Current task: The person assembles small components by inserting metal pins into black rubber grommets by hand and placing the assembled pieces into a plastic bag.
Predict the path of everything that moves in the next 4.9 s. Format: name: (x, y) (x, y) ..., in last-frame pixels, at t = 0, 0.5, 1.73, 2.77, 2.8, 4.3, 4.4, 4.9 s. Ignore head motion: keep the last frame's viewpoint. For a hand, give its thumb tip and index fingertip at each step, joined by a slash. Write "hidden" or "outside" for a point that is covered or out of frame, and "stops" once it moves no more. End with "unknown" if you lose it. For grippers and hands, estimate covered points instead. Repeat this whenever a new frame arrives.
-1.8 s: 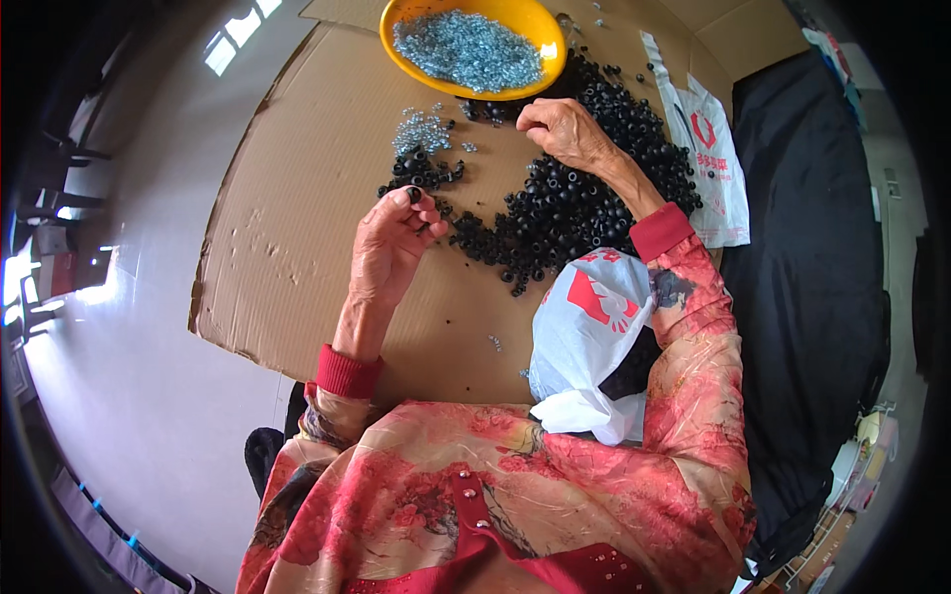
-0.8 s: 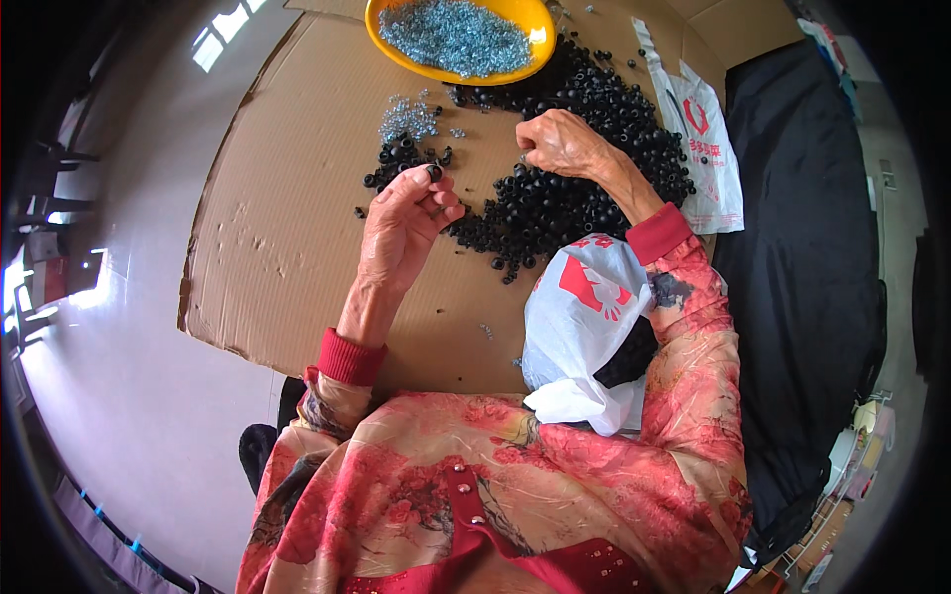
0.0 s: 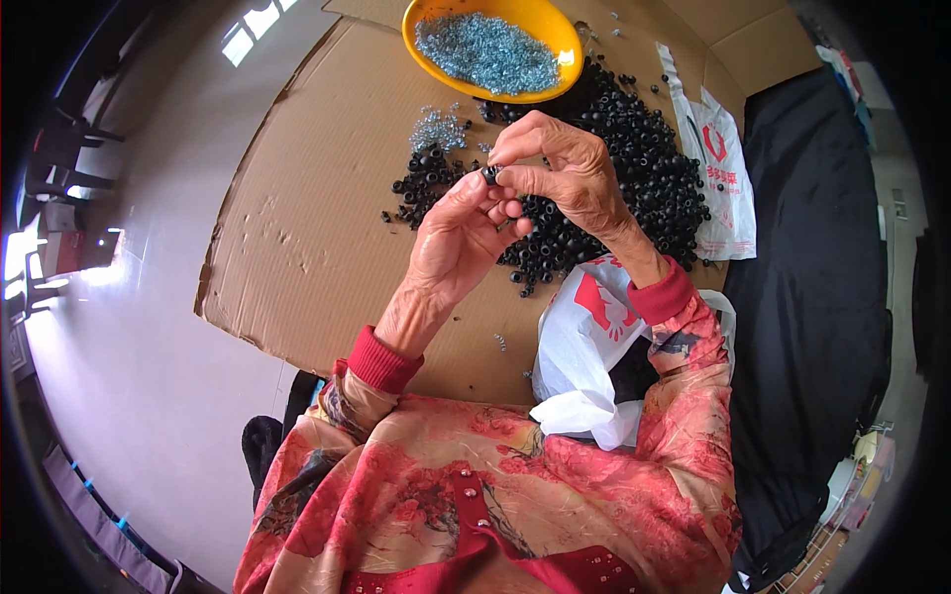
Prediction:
black rubber grommet: (490, 175) (470, 149) (518, 152) (531, 170) stops
left hand: (467, 175)/(495, 179) (452, 153)/(471, 151) (496, 155)/(525, 147) (498, 162)/(531, 166) (497, 162)/(532, 167) (499, 169)/(518, 167) (499, 166)/(518, 163) (493, 163)/(512, 167)
right hand: (504, 180)/(501, 163) (541, 133)/(534, 123) (568, 149)/(547, 131) (557, 165)/(545, 149) (558, 165)/(546, 150) (555, 162)/(542, 155) (556, 160)/(541, 146) (557, 163)/(549, 147)

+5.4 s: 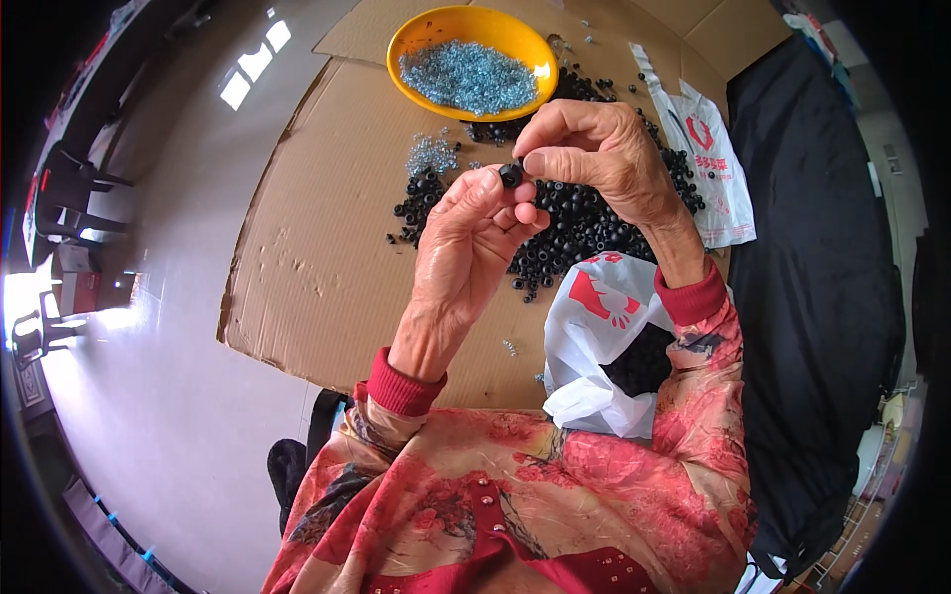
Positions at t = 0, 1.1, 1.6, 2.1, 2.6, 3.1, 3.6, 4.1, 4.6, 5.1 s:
left hand: (479, 175)/(498, 177) (478, 172)/(493, 166) (492, 175)/(509, 167) (612, 417)/(620, 332) (625, 394)/(629, 359) outside/(741, 570) (742, 565)/(756, 550) (605, 391)/(615, 381) (507, 302)/(509, 300) (469, 267)/(472, 265)
right hand: (534, 159)/(524, 151) (519, 178)/(518, 152) (531, 187)/(536, 165) (634, 379)/(632, 361) (648, 245)/(646, 237) (541, 197)/(548, 193) (532, 166)/(532, 161) (492, 163)/(491, 156) (480, 181)/(472, 177) (455, 178)/(443, 169)

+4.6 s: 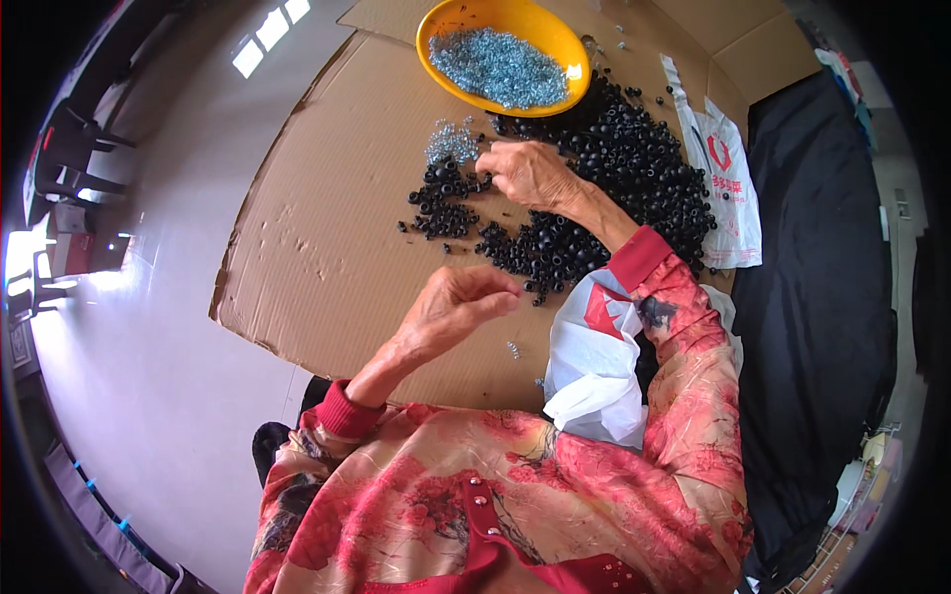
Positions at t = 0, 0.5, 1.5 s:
left hand: (518, 303)/(519, 300) (481, 263)/(483, 261) (481, 184)/(504, 179)
right hand: (497, 174)/(489, 169) (473, 169)/(460, 158) (510, 198)/(505, 169)

